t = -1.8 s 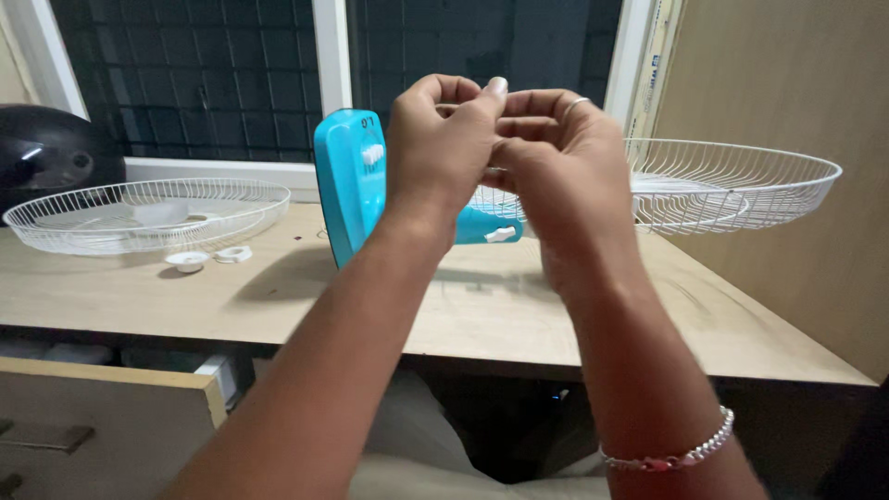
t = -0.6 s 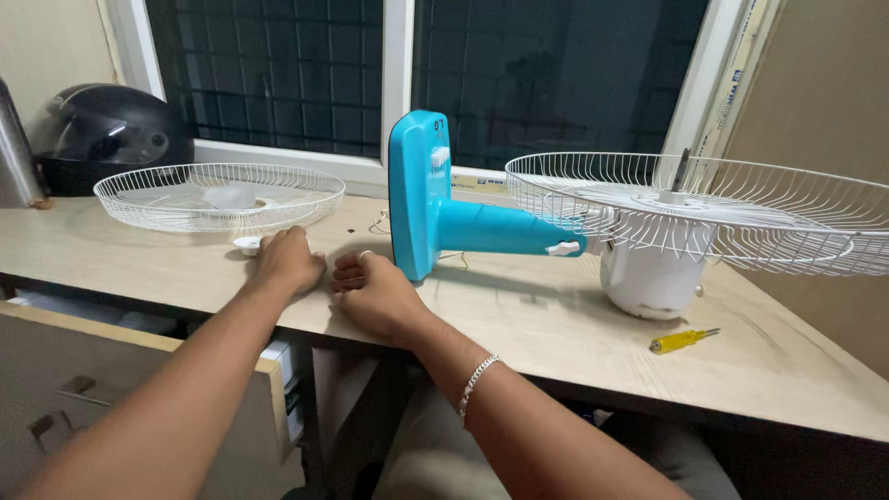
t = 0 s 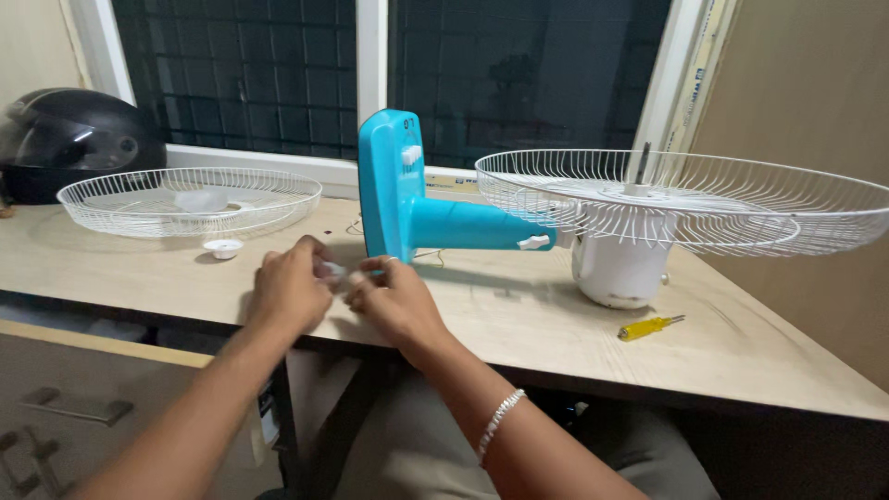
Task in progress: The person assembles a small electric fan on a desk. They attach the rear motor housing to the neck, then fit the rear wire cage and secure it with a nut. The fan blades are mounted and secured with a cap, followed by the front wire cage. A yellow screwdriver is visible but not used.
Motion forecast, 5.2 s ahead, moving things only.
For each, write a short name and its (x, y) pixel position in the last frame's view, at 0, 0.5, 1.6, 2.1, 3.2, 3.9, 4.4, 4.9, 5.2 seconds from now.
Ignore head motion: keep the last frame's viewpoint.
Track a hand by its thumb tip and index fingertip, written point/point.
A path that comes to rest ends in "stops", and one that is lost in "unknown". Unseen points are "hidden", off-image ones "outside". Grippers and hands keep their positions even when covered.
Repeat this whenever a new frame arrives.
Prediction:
blue and white desk fan with rear wire cage: (606, 231) (606, 231) (602, 234) (559, 230) stops
white plastic ring nut: (331, 271) (505, 298) hidden hidden outside (606, 133) (600, 145) (598, 134) (594, 147)
left hand: (334, 280)/(325, 258) (464, 262)/(443, 250) (472, 196)/(468, 220) (442, 188)/(439, 213) (561, 69)/(552, 71) (584, 184)/(590, 164) (594, 186)/(584, 164) (590, 190)/(571, 167) (592, 194)/(572, 167)
right hand: (351, 275)/(359, 266) (505, 264)/(490, 258) (609, 262)/(631, 254) (565, 249)/(587, 245) (886, 32)/(862, 61) (600, 140)/(606, 116) (594, 144)/(599, 127) (597, 135)/(594, 114) (596, 151)/(592, 130)

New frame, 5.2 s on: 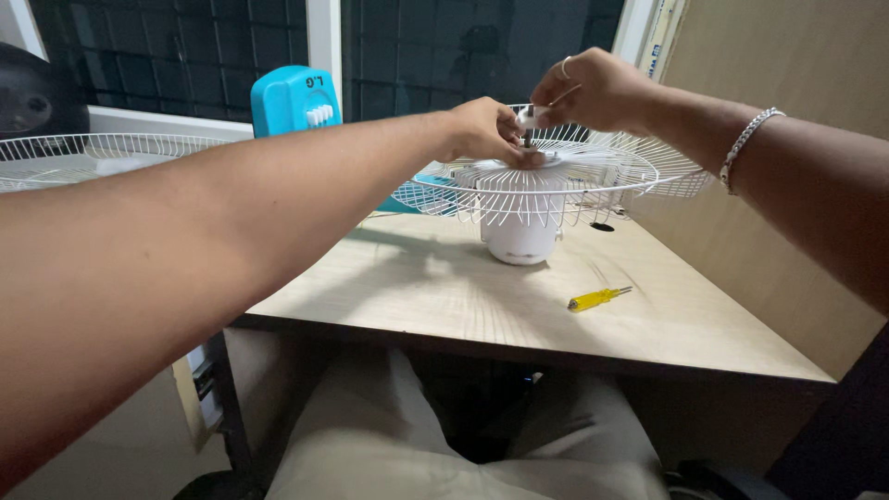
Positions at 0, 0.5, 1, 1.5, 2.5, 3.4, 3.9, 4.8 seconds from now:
white plastic ring nut: (532, 115) (524, 143) stops
left hand: (536, 166)/(519, 140) (533, 168)/(520, 138) (524, 161)/(521, 137) (530, 161)/(517, 137) (506, 147)/(507, 140) (518, 155)/(523, 138) (498, 131)/(513, 134) (504, 123)/(514, 135)
right hand: (540, 122)/(537, 100) (537, 148)/(534, 116) (542, 151)/(542, 115) (547, 152)/(540, 119) (546, 126)/(536, 123) (551, 138)/(540, 120) (548, 127)/(541, 120) (553, 98)/(547, 119)

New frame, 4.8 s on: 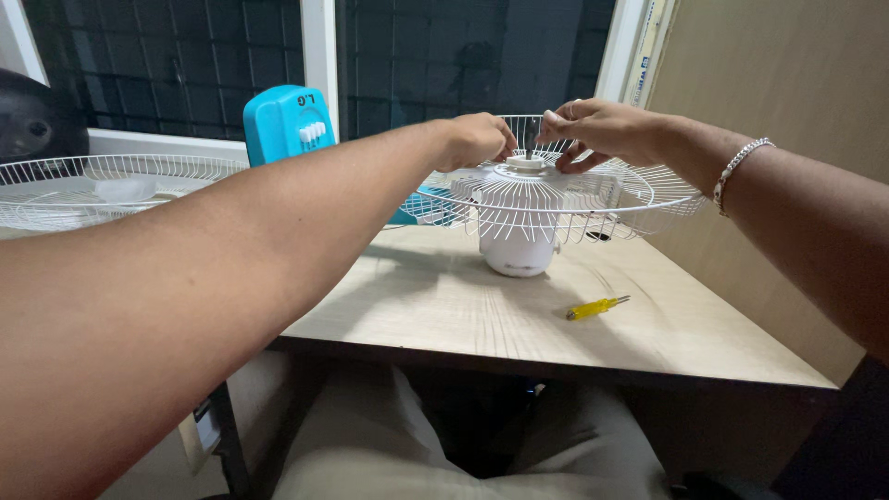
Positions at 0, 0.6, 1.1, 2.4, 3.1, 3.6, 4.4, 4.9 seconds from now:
left hand: (502, 139)/(513, 150) (510, 130)/(514, 149) (500, 130)/(511, 150) (517, 170)/(511, 156) (506, 168)/(510, 155) (526, 171)/(508, 156) (528, 174)/(508, 157) (510, 171)/(508, 154)
right hand: (549, 114)/(545, 134) (552, 111)/(545, 134) (554, 101)/(558, 139) (551, 118)/(544, 147) (549, 121)/(540, 147) (553, 117)/(540, 149) (554, 118)/(546, 149) (543, 127)/(529, 156)

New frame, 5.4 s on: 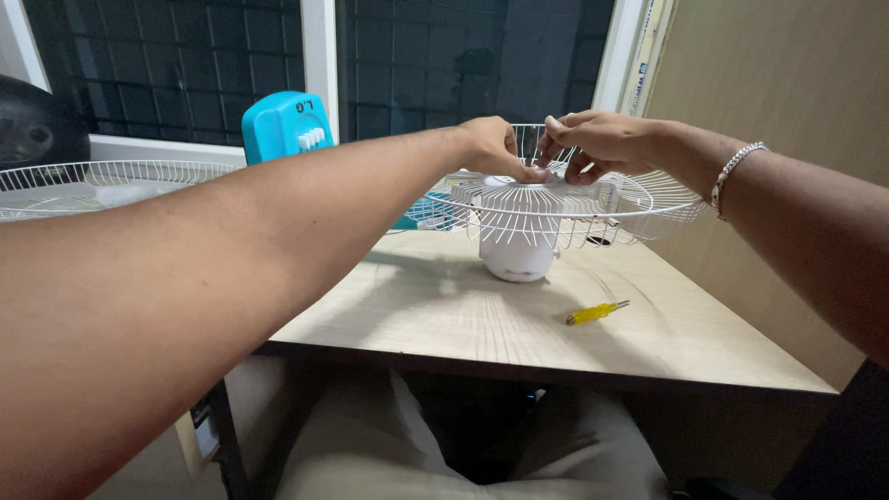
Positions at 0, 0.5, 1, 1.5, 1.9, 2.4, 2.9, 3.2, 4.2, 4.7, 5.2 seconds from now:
left hand: (542, 181)/(504, 160) (517, 177)/(507, 162) (518, 178)/(514, 149) (515, 174)/(512, 151) (547, 183)/(508, 150) (526, 179)/(520, 138) (513, 175)/(510, 140) (507, 177)/(508, 139) (546, 182)/(518, 127) (542, 179)/(520, 123) (525, 176)/(515, 130)
right hand: (551, 118)/(545, 158) (552, 116)/(543, 146) (539, 139)/(525, 166) (561, 121)/(544, 152) (556, 120)/(548, 153) (564, 116)/(558, 151) (567, 124)/(557, 154) (557, 134)/(553, 158) (558, 146)/(543, 154) (558, 135)/(543, 156) (570, 128)/(555, 160)

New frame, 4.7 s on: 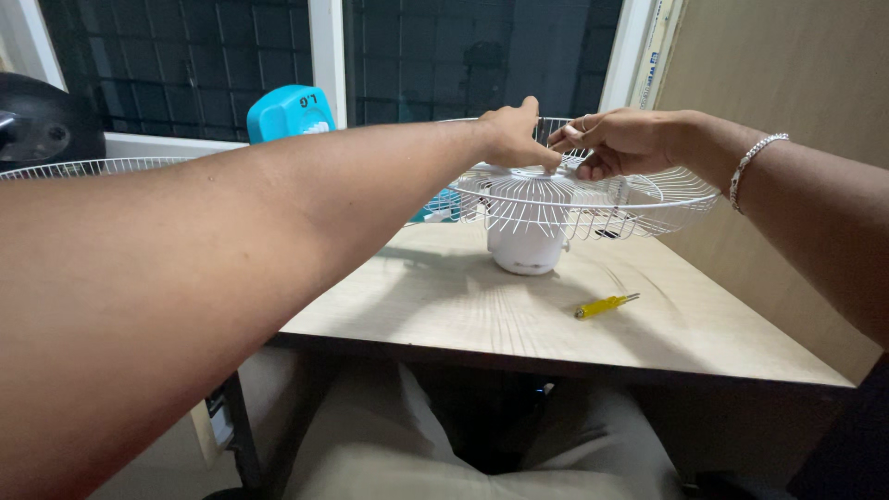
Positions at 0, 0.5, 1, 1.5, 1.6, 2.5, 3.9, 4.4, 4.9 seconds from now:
translucent white fan blades: hidden hidden hidden (138, 195) (138, 195) (138, 195) (145, 198) (149, 197) (99, 55)
left hand: (550, 171)/(527, 115) (532, 168)/(523, 122) (532, 170)/(518, 149) (523, 109)/(511, 84) (511, 111)/(494, 86) (231, 236)/(185, 213) (174, 194)/(152, 205) (149, 207)/(130, 204) (91, 142)/(41, 108)
right hand: (566, 127)/(551, 149) (579, 120)/(563, 153) (577, 108)/(563, 147) (573, 60)/(566, 69) (559, 28)/(550, 16) (318, 253)/(311, 268) (321, 262)/(311, 270) stops

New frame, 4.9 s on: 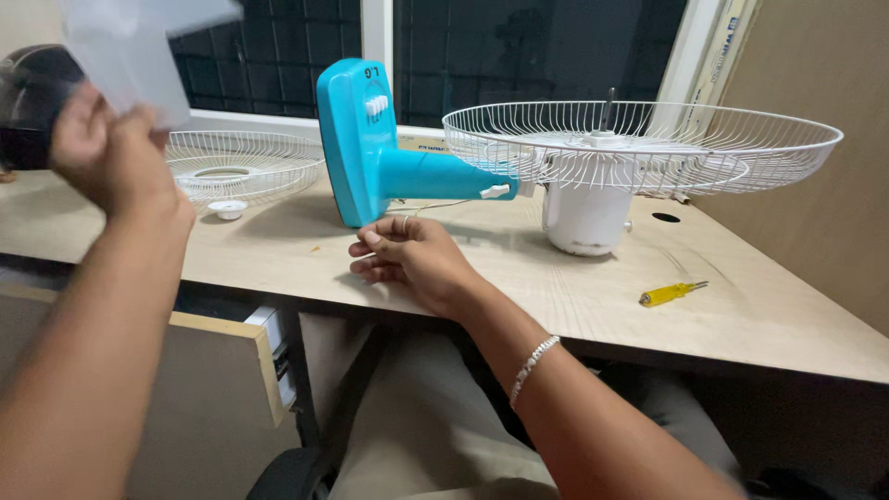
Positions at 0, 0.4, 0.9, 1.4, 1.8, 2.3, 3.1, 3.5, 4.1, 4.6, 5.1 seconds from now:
translucent white fan blades: (160, 17) (335, 2) (608, 47) (621, 53) (618, 67) (615, 68) (609, 86) (605, 101) (605, 101) (613, 105) (604, 99)
left hand: (150, 109)/(104, 75) (310, 8)/outside (479, 33)/(495, 49) (503, 35)/(519, 51) (498, 53)/(513, 72) (498, 52)/(510, 69) (497, 69)/(486, 82) (503, 71)/(490, 83) (541, 92)/(544, 86) (607, 97)/(573, 96) (607, 89)/(571, 85)
right hand: (369, 234)/(361, 239) (503, 65)/(495, 66) (805, 1)/(801, 30) (796, 35)/(796, 50) (796, 40)/(795, 54) (794, 50)/(788, 63) (779, 80)/(797, 82) (778, 92)/(794, 97) (722, 93)/(731, 87) (674, 53)/(667, 67) (637, 95)/(626, 82)

